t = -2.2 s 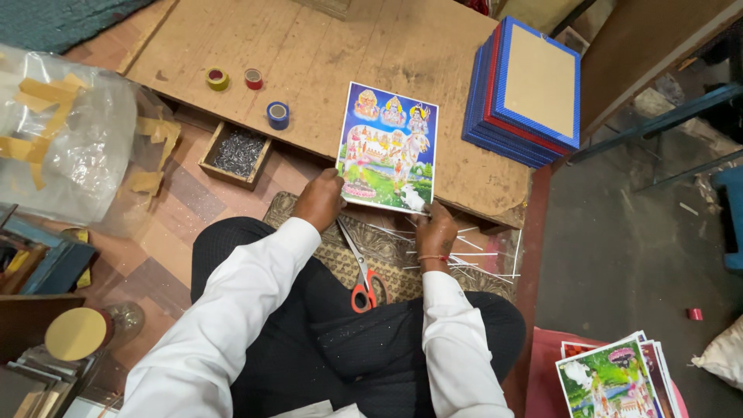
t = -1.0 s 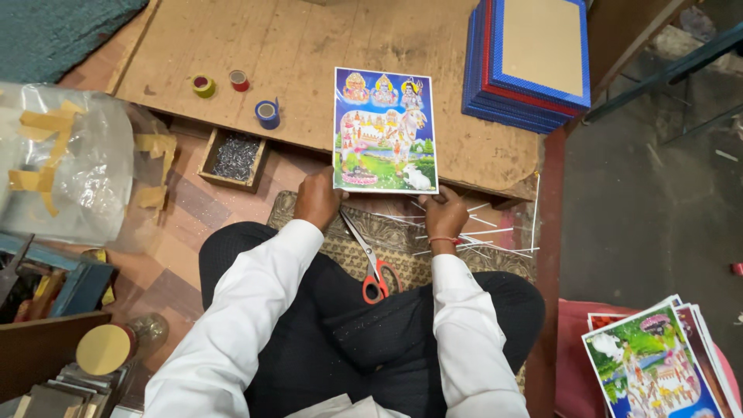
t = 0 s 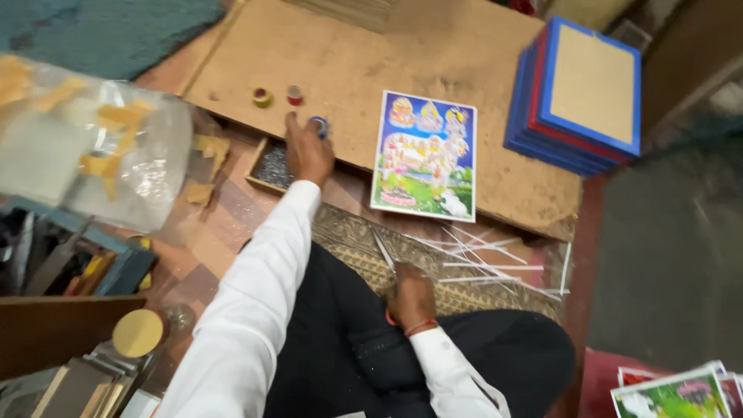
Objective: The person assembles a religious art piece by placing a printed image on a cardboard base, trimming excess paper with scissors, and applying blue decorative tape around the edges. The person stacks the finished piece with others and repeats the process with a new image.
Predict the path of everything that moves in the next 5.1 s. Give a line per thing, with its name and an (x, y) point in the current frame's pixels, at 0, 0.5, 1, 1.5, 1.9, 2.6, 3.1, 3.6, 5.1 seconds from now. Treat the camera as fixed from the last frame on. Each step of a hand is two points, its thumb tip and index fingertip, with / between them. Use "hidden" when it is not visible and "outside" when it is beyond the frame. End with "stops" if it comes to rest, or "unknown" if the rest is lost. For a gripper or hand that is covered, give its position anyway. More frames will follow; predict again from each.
blue tape roll: (318, 127) (404, 220) (413, 243) (410, 242) (359, 224) (356, 211) (357, 210) hidden hidden
orange-handled scissors: (389, 261) (392, 290) stops
left hand: (325, 141)/(317, 124) (393, 227)/(395, 219) (405, 250)/(406, 242) (417, 255)/(404, 253) (374, 229)/(353, 224) (372, 214)/(364, 212) (374, 211)/(364, 211) (373, 212)/(366, 211) (371, 212)/(371, 209)
right hand: (394, 283)/(394, 268) (425, 244)/(421, 237) (432, 243)/(427, 238) (424, 242)/(426, 243) (467, 233)/(469, 237) (473, 229)/(472, 235) (474, 227)/(472, 233) (474, 227)/(474, 232) (475, 225)/(477, 222)

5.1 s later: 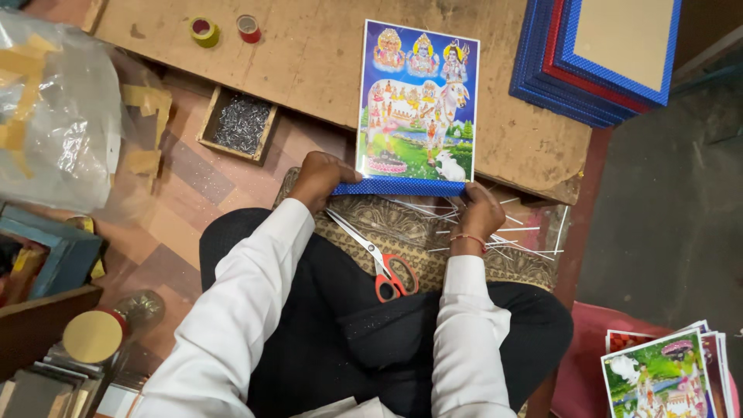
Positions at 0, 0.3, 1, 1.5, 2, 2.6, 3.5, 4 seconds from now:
orange-handled scissors: (380, 259) (380, 259) (380, 259) (380, 259) (378, 254) (372, 270) (365, 247) (365, 244)
left hand: (355, 177)/(354, 173) (359, 176)/(360, 174) (363, 173)/(365, 174) (357, 173)/(366, 150) stops
right hand: (471, 186)/(473, 182) (480, 182)/(480, 177) (443, 208)/(466, 174) (457, 196)/(468, 175) (387, 287)/(395, 263) (381, 286)/(357, 283) (360, 262)/(354, 259) (357, 263)/(354, 251)

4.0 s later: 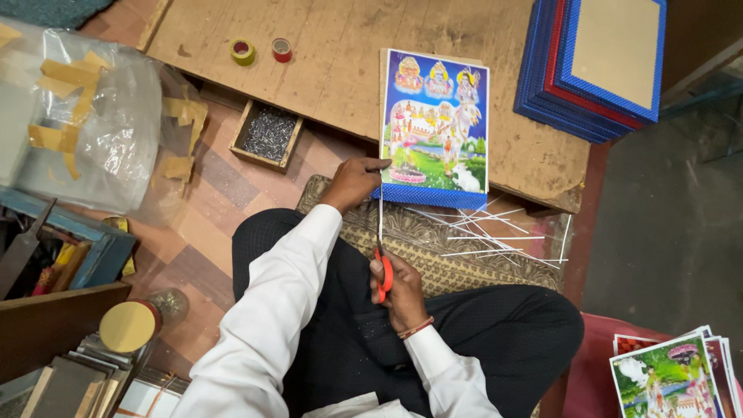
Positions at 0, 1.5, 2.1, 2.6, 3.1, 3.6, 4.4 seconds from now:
printed deity picture: (435, 123) (437, 123) (437, 124) (437, 126) (435, 127) (429, 152) (428, 145)
brown cardboard base: (384, 99) (384, 99) (384, 99) (384, 99) (384, 99) (414, 74) hidden
orange-handled scissors: (381, 247) (382, 247) (411, 253) stops
left hand: (382, 176)/(386, 161) (379, 179)/(388, 163) (348, 132)/(354, 92) (399, 145)/(396, 108) (396, 147)/(387, 120) (382, 140)/(375, 123) (383, 145)/(374, 121)
right hand: (375, 263)/(371, 253) (377, 259)/(371, 253) (416, 282)/(421, 264) (477, 190)/(492, 180) (472, 197)/(484, 185) (471, 185)/(468, 185) (474, 171)/(472, 171)

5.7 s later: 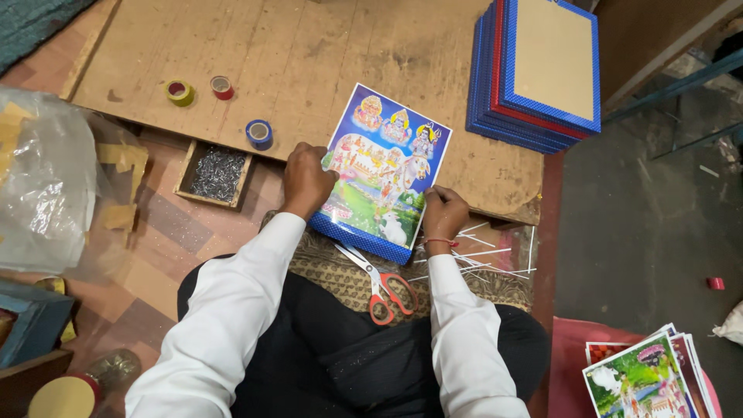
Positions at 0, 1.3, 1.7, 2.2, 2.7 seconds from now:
printed deity picture: (381, 170) (378, 150) stops
left hand: (334, 173)/(325, 151) (339, 186)/(324, 182) (339, 213)/(335, 207) (309, 218)/(309, 212) (321, 186)/(318, 178)
right hand: (430, 190)/(434, 187) (389, 210)/(415, 177) stops

